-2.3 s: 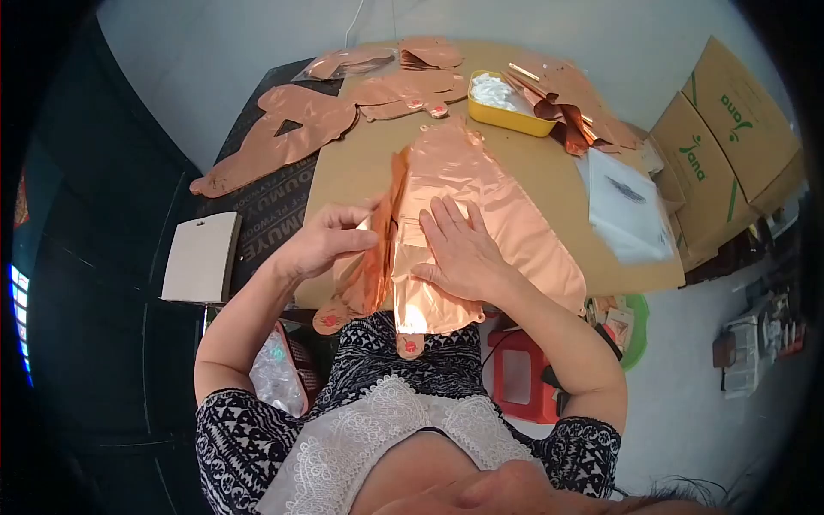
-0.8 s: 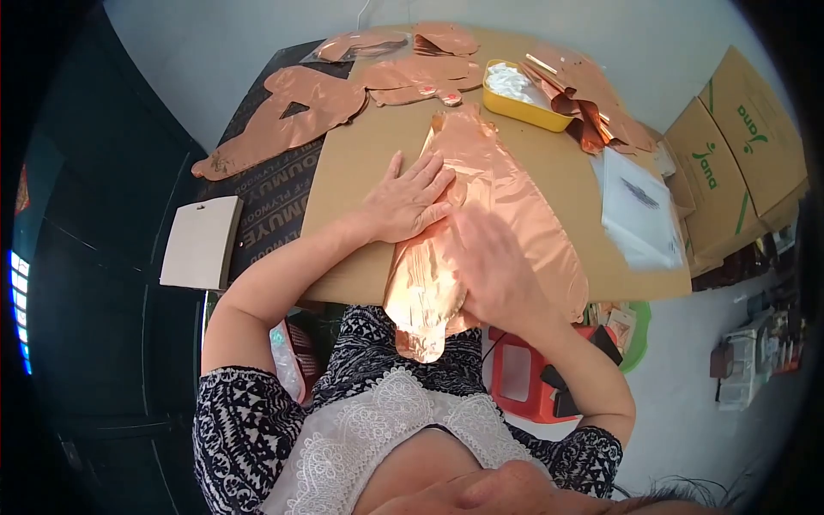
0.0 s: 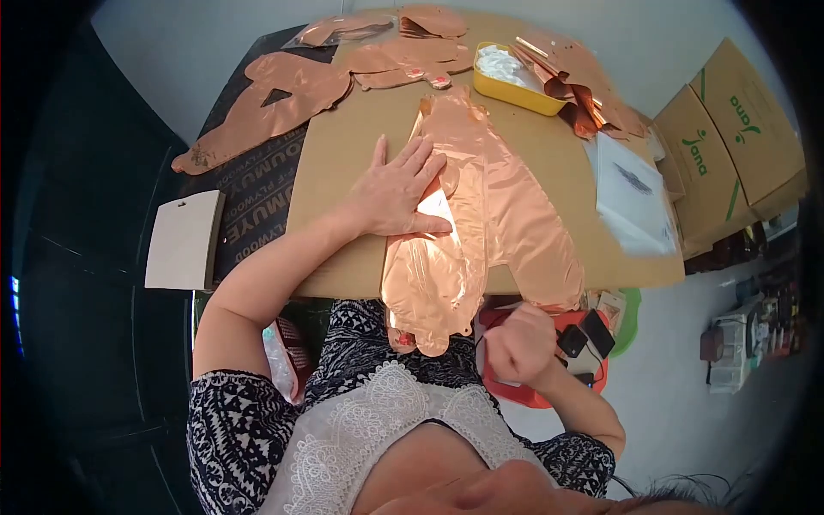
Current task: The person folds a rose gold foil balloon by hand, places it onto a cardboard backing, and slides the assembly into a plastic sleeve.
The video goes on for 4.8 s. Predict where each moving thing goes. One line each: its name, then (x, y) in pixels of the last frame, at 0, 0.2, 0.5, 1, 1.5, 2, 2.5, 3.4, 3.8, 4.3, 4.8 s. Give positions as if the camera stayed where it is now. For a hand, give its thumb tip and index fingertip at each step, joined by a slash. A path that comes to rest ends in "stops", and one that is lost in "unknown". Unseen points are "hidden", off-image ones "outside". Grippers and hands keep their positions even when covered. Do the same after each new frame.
rose gold foil letter balloon: (470, 216) (470, 219) (468, 221) (469, 222) (468, 216) (437, 215) (439, 211) (433, 217) stops
right hand: (490, 337)/(491, 330) (484, 319)/(476, 338) (479, 305)/(475, 327) (542, 299)/(518, 310) (570, 288)/(563, 287) (471, 296)/(469, 272) (479, 247)/(489, 196) (455, 253)/(460, 186) (452, 235)/(462, 174) (439, 259)/(450, 185) unknown

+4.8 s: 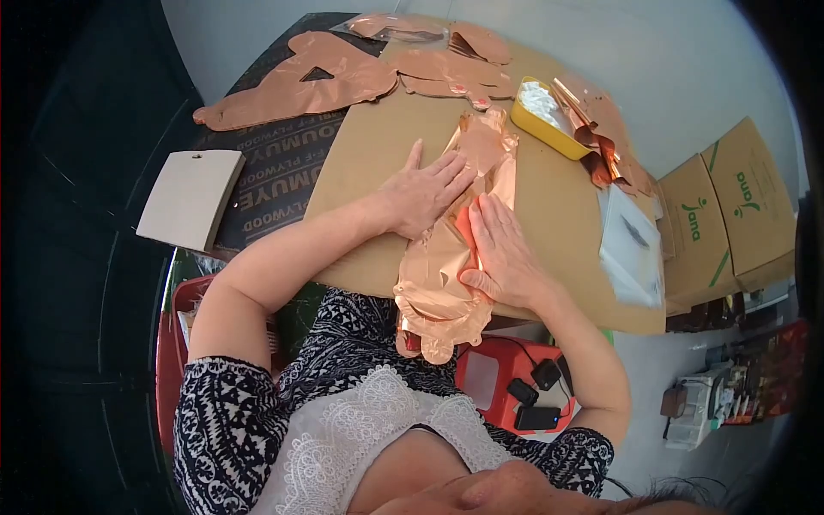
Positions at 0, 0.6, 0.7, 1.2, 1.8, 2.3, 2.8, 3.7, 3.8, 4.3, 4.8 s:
rose gold foil letter balloon: (453, 229) (455, 230) (455, 230) (459, 229) (461, 230) (461, 229) (478, 203) (447, 244) (444, 247) (440, 252) (453, 190)
left hand: (432, 207)/(471, 167) (458, 194)/(466, 156) (463, 196)/(467, 155) (434, 215)/(466, 205) (413, 222)/(448, 216) (413, 221)/(447, 214) (422, 245)/(449, 219) (401, 262)/(409, 244) (397, 265)/(406, 248) (388, 274)/(399, 266) (414, 216)/(418, 217)

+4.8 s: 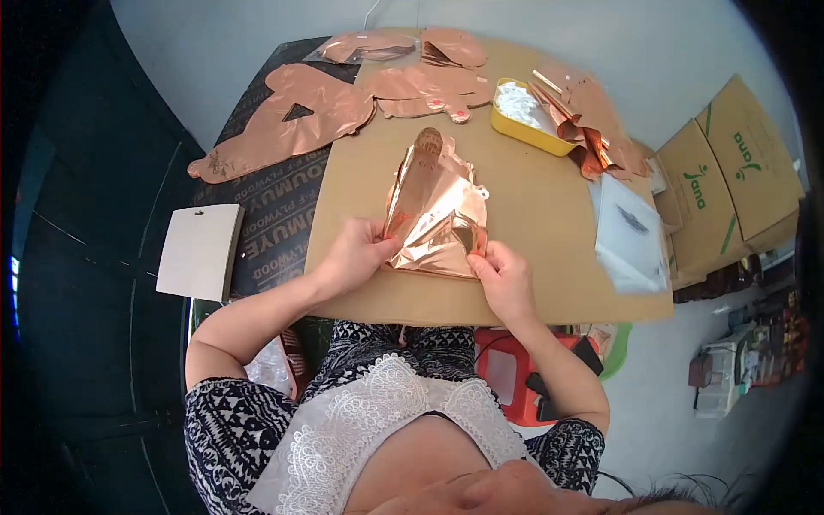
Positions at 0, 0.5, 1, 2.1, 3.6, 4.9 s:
rose gold foil letter balloon: (436, 212) (433, 213) (431, 215) (438, 257) (427, 321) (420, 329)
left hand: (401, 244)/(407, 243) (402, 241)/(404, 241) (445, 259)/(456, 205) (443, 317)/(460, 263) (382, 350)/(379, 353) (371, 346)/(370, 335)
right hand: (473, 261)/(475, 251) (471, 267)/(492, 224) (470, 266)/(498, 218) (486, 335)/(461, 347) (443, 364)/(436, 363) (444, 365)/(441, 359)

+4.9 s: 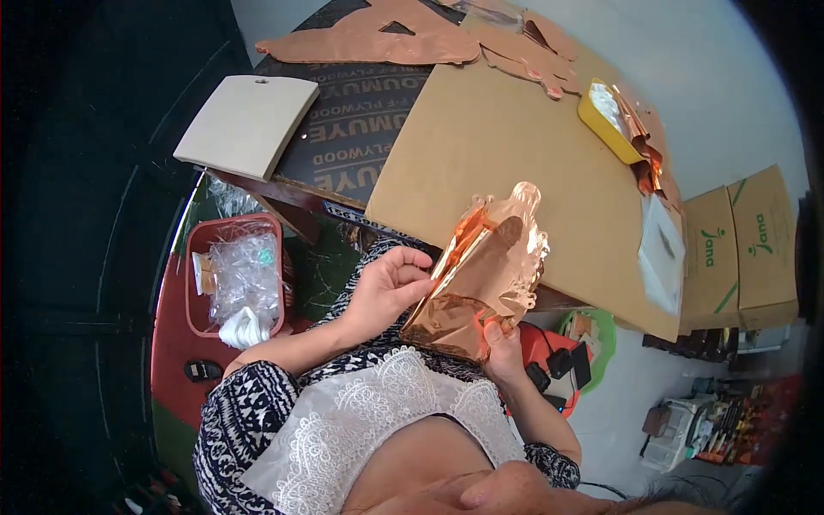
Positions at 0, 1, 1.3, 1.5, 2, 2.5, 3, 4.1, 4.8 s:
left hand: (431, 281)/(430, 269) (437, 285)/(442, 286) (435, 281)/(444, 286) (437, 282)/(447, 286) (431, 272)/(449, 279) (437, 274)/(448, 278) (430, 271)/(446, 281) (430, 279)/(446, 288) (434, 285)/(435, 288)
right hand: (489, 324)/(483, 318) (489, 328)/(480, 303) (488, 328)/(480, 299) (486, 329)/(479, 302) (487, 321)/(479, 322) (482, 328)/(474, 302) (482, 329)/(474, 306) (485, 325)/(474, 300) (481, 324)/(468, 310)

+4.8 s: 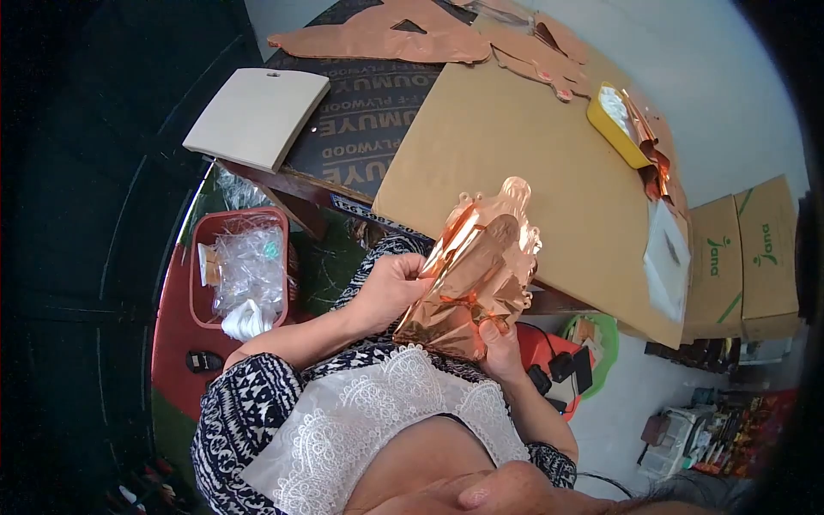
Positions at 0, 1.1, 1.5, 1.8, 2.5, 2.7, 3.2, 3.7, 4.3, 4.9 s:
left hand: (439, 280)/(439, 284) (431, 273)/(432, 269) (433, 270)/(425, 253) (434, 268)/(435, 271) (437, 275)/(436, 278) (440, 271)/(437, 276) (438, 271)/(430, 274) (435, 263)/(442, 260) (453, 277)/(456, 278) (437, 264)/(435, 257)

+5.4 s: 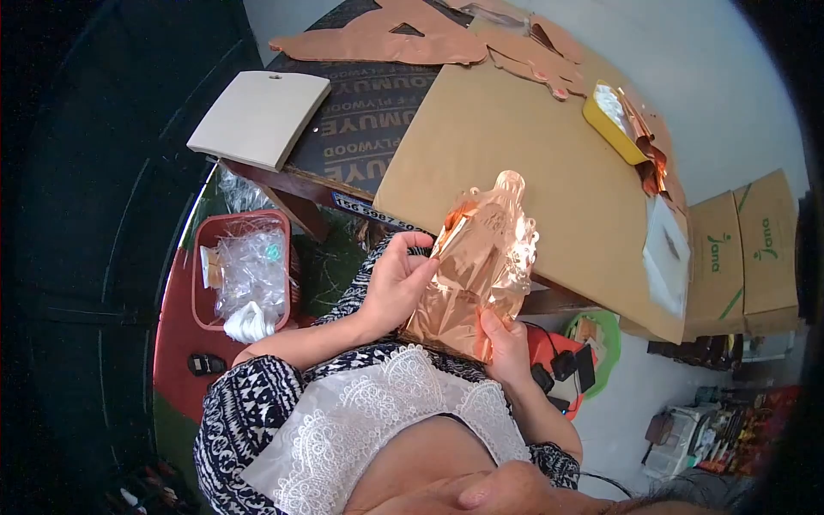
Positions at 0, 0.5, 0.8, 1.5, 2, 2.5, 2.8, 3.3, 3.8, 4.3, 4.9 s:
left hand: (434, 262)/(433, 250) (434, 260)/(438, 267) (439, 269)/(448, 272) (432, 264)/(442, 271) (433, 265)/(440, 278) (431, 266)/(435, 275) (428, 267)/(433, 274) (429, 264)/(419, 264) (427, 264)/(417, 263) (425, 265)/(422, 274) (423, 265)/(424, 275)
right hand: (487, 312)/(476, 309) (512, 303)/(487, 303) (498, 305)/(478, 303) (493, 311)/(482, 306) (487, 306)/(477, 305) (493, 304)/(481, 309) (485, 305)/(475, 312) stops

